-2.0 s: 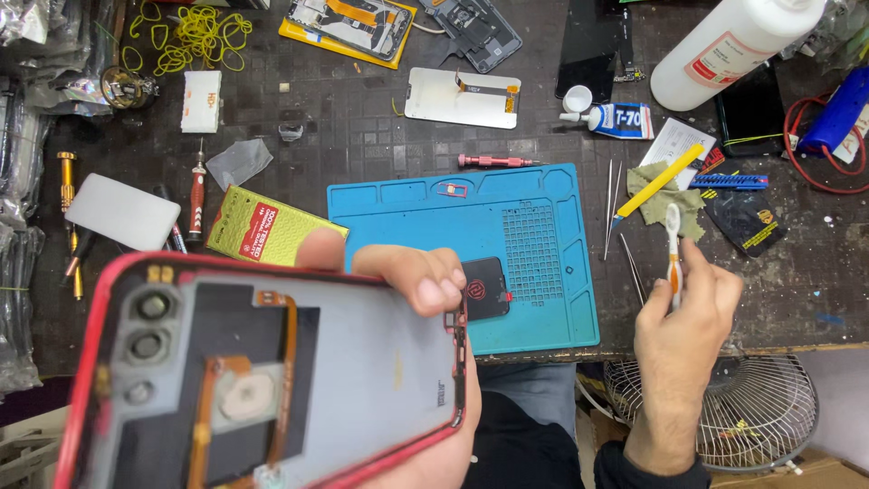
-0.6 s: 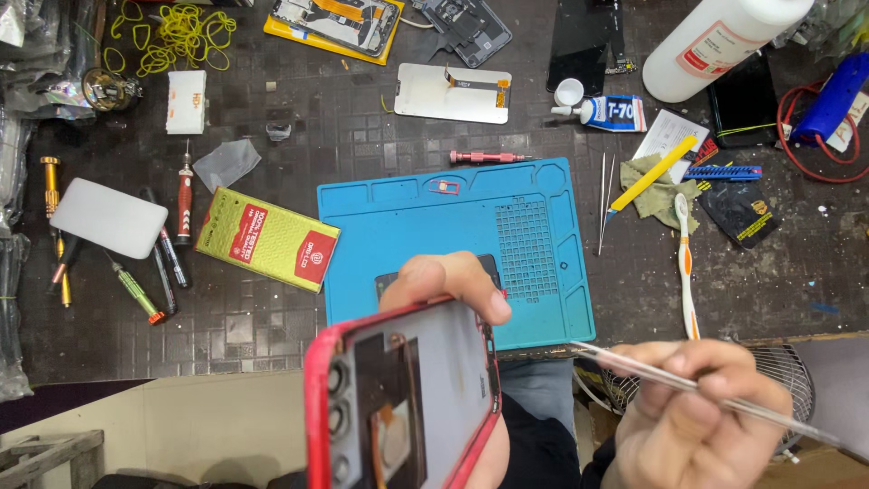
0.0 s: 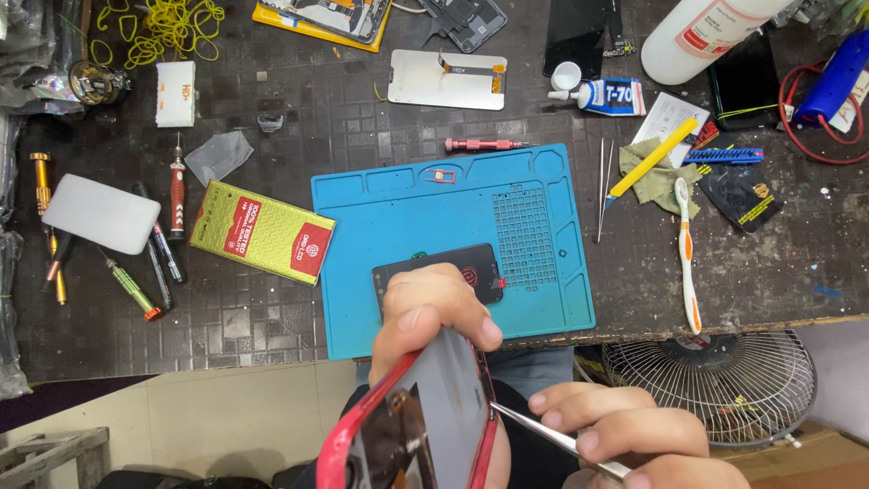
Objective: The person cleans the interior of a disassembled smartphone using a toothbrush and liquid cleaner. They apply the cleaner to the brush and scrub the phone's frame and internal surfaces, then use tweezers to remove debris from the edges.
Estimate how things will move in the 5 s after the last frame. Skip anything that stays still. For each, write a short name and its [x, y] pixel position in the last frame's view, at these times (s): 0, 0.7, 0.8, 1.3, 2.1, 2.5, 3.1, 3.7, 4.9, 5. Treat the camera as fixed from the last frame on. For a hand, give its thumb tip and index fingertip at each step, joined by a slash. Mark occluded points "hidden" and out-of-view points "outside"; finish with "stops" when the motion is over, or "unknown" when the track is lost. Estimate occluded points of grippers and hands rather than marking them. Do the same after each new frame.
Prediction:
red phone back housing: [414, 424] [408, 432] [425, 434] [441, 443] [437, 449] [430, 451] [391, 455] [375, 453] [365, 450] [355, 444]
curved metal tweezers: [568, 443] [515, 447] [524, 451] [618, 459] [556, 456] [551, 455] [625, 451] [618, 447] [640, 404] [645, 371]
tiny black phone part: hidden hidden hidden hidden hidden hidden hidden hidden [493, 376] [505, 333]
left hand: [468, 352]/[435, 312] [436, 373]/[399, 334] [439, 380]/[412, 339] [439, 414]/[418, 388] [365, 441]/[443, 401] [338, 436]/[439, 398] [307, 418]/[386, 381] [335, 405]/[379, 370] [369, 395]/[334, 348] [353, 380]/[338, 337]
right hand: [596, 464]/[641, 453] [536, 458]/[560, 461] [543, 460]/[570, 461] [576, 445]/[654, 438] [551, 440]/[603, 458] [548, 444]/[603, 458] [573, 449]/[617, 417] [577, 441]/[623, 413] [610, 393]/[656, 369] [617, 364]/[660, 340]

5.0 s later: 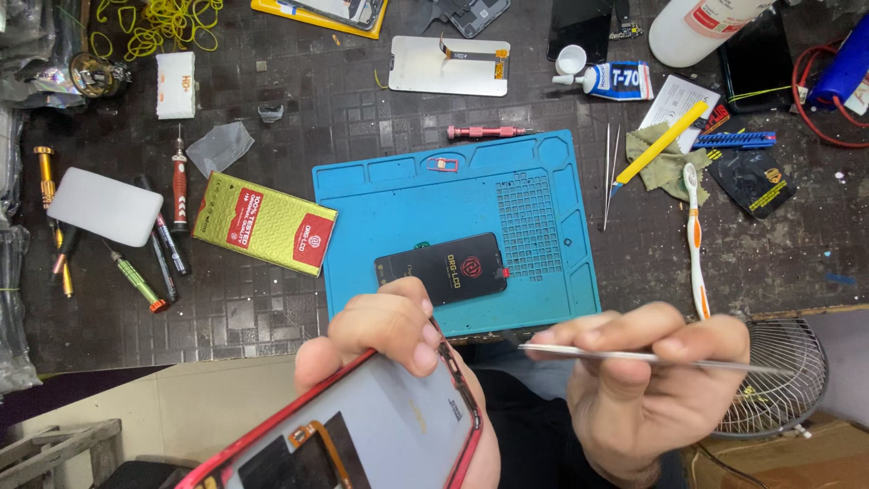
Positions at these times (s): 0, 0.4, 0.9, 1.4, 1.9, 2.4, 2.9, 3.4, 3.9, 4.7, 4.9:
red phone back housing: [356, 432] [323, 383] [295, 323] [297, 316] [309, 326] [314, 308] [376, 361] [501, 376] [472, 380] [481, 402] [465, 389]
orange and white toothbrush: [694, 242] [694, 242] [694, 242] [694, 242] [694, 242] [697, 229] [665, 290] [562, 362] [561, 367] [543, 363] [528, 351]
curved metal tweezers: [652, 359] [621, 213] [620, 199] [608, 205] [548, 233] stops
tiny black phone part: [510, 322] [540, 220] [544, 213] hidden hidden hidden hidden hidden hidden hidden hidden
left hand: [354, 368]/[338, 324] [335, 364]/[321, 294] [303, 356]/[281, 225] [337, 421]/[272, 233] [356, 460]/[292, 243] [317, 446]/[329, 226] [402, 282]/[467, 205] [447, 476]/[533, 217] [456, 488]/[500, 220] [497, 422]/[488, 231] [483, 393]/[476, 233]
right hand: [624, 353]/[669, 329] [601, 203]/[624, 200] [591, 199]/[616, 193] [585, 204]/[597, 194] [538, 236]/[544, 221] [668, 247]/[706, 227] [642, 301]/[678, 289] [542, 368]/[528, 349] [552, 373]/[523, 339] [541, 364]/[552, 349] [527, 353]/[525, 345]

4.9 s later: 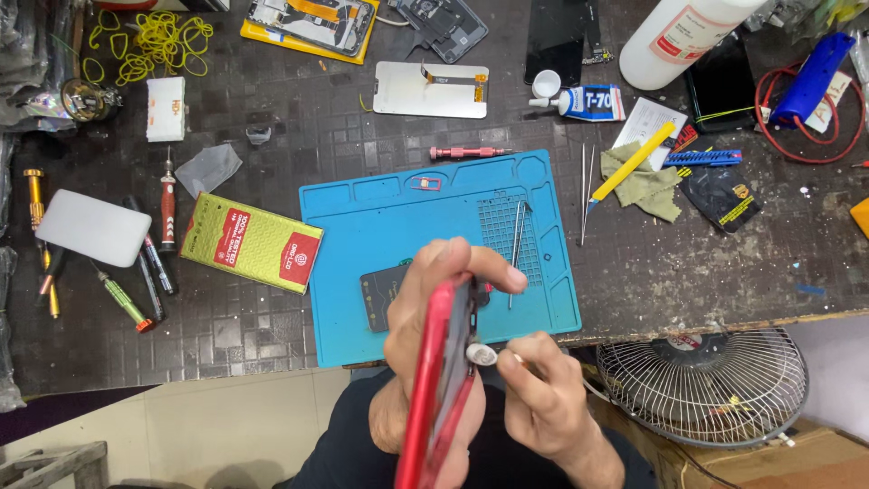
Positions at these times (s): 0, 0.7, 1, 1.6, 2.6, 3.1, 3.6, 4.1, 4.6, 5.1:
red phone back housing: [440, 380] [382, 163] [382, 188] [388, 201] stops
orange and white toothbrush: [509, 363] [579, 351] [585, 343] [539, 336] [468, 320] [489, 325] [503, 346] [517, 351] stops
white cleaner bottle: [683, 37] [683, 37] [683, 37] [683, 37] [683, 37] [715, 25] [738, 93] hidden hidden hidden
left hand: [463, 397]/[456, 249] [372, 188]/[402, 156] [341, 165]/[385, 186] [369, 207]/[354, 212] [466, 271]/[495, 280] [500, 268]/[528, 282] [517, 275]/[547, 290] [532, 278]/[562, 293] [532, 282]/[565, 294] [535, 285]/[567, 295]
right hand: [510, 367]/[506, 357] [594, 370]/[587, 309] [595, 359]/[586, 300] [546, 343]/[536, 309] [656, 50]/outside [648, 55]/[752, 1] [599, 155]/[606, 156] [622, 175]/[642, 169] [633, 186]/[668, 179] [640, 170]/[671, 180]

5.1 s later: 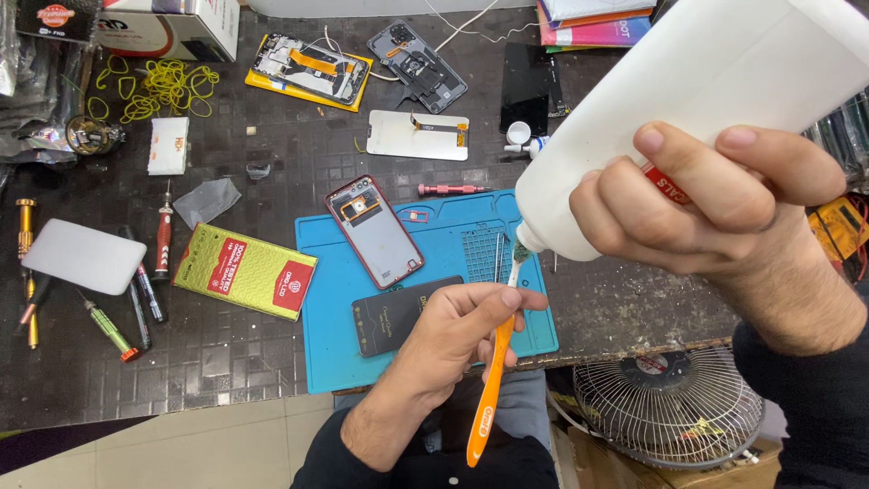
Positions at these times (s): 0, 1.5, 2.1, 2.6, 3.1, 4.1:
orange and white toothbrush: [498, 353] [499, 353] [501, 353] [500, 347] [509, 334] [547, 261]
white cleaner bottle: [686, 115] [678, 115] [681, 116] [679, 97] [647, 77] [636, 80]
left hand: [510, 293]/[537, 305] [510, 293]/[536, 304] [511, 293]/[538, 305] [509, 293]/[535, 302] [511, 286]/[534, 294] [405, 223]/[383, 213]
right hand: [587, 187]/[610, 189] [585, 177]/[597, 185] [582, 186]/[610, 197] [643, 124]/[722, 73] [615, 101]/[679, 66] [560, 279]/[544, 263]

